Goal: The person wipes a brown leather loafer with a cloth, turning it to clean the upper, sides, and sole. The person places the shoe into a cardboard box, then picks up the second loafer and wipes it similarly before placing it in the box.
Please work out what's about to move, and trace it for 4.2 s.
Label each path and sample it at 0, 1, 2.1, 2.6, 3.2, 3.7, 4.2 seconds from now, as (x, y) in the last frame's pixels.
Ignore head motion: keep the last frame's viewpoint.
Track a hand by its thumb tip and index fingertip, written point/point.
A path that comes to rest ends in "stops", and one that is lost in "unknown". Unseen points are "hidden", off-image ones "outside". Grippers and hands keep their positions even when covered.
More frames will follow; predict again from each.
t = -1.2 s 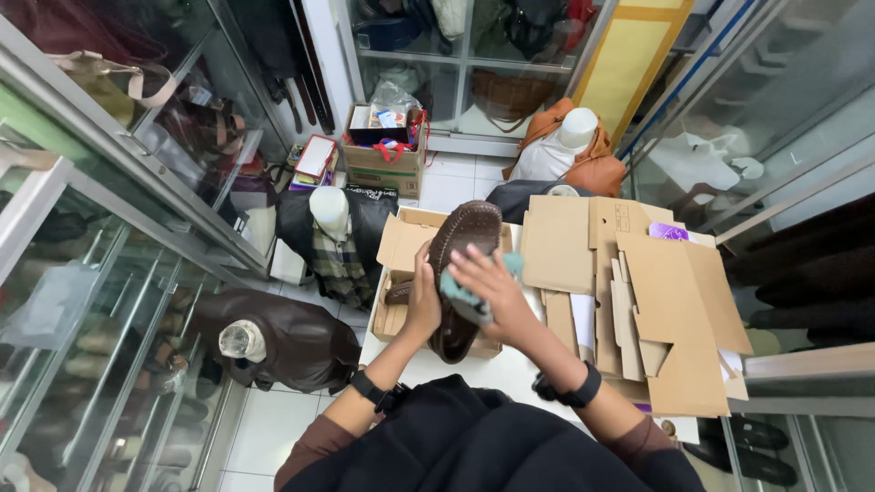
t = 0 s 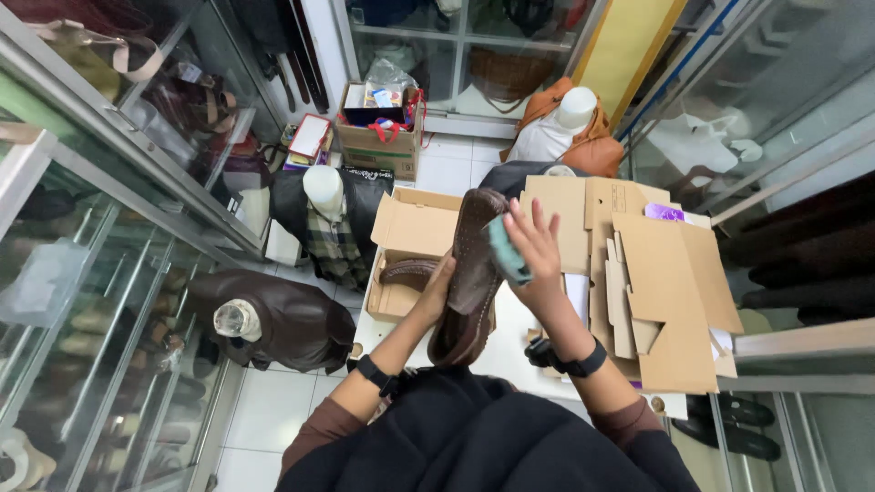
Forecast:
brown leather loafer: (469, 277) (448, 260) (463, 295) (454, 315) (476, 299) (477, 301) (456, 334)
grey and teal cloth: (507, 250) (517, 251) (569, 231) (494, 248) (503, 239) (491, 236) (479, 238)
left hand: (449, 256)/(469, 239) (375, 225)/(450, 224) (451, 294)/(468, 278) (455, 277)/(472, 258) (474, 300)/(481, 256) (475, 302)/(476, 255) (454, 308)/(455, 280)
right hand: (494, 251)/(503, 221) (518, 280)/(519, 254) (573, 202)/(588, 201) (494, 224)/(501, 174) (508, 215)/(514, 206) (481, 231)/(509, 211) (445, 286)/(471, 227)

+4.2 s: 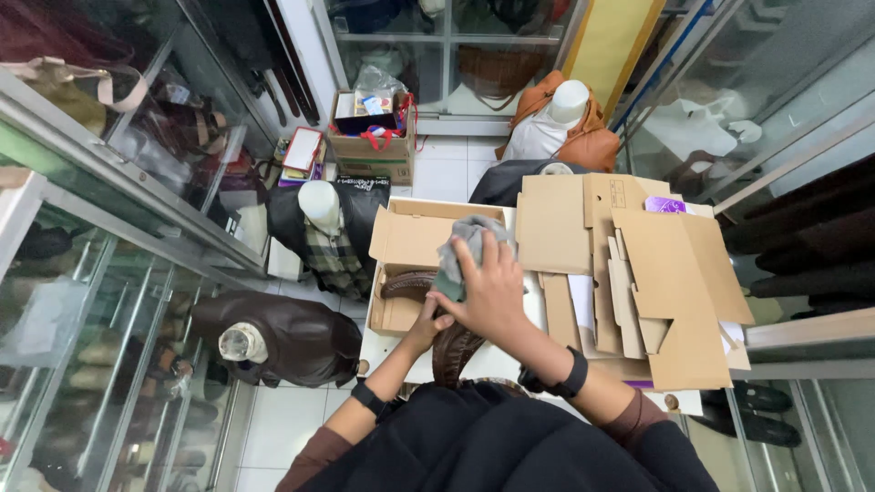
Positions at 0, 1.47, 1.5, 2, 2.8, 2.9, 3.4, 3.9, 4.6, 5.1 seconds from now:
brown leather loafer: (455, 344) (448, 271) (444, 264) (445, 235) (449, 321) (457, 310) (445, 311) (448, 315) (408, 286) (414, 295)
grey and teal cloth: (468, 250) (443, 326) (443, 327) (430, 297) (465, 249) (478, 226) (476, 237) (493, 241) (517, 326) (535, 325)
left hand: (451, 319)/(450, 289) (427, 265)/(467, 270) (425, 263)/(465, 268) (418, 237)/(472, 244) (435, 278)/(477, 287) (432, 277)/(477, 288) (429, 268)/(478, 281) (436, 257)/(492, 267) (379, 276)/(409, 266) (371, 287)/(377, 288)
right hand: (437, 301)/(459, 240) (455, 379)/(442, 359) (455, 378)/(441, 364) (446, 342)/(434, 327) (467, 267)/(463, 263) (488, 248)/(484, 230) (475, 248)/(486, 241) (492, 255)/(493, 247) (504, 292)/(519, 265) (443, 322)/(427, 287)

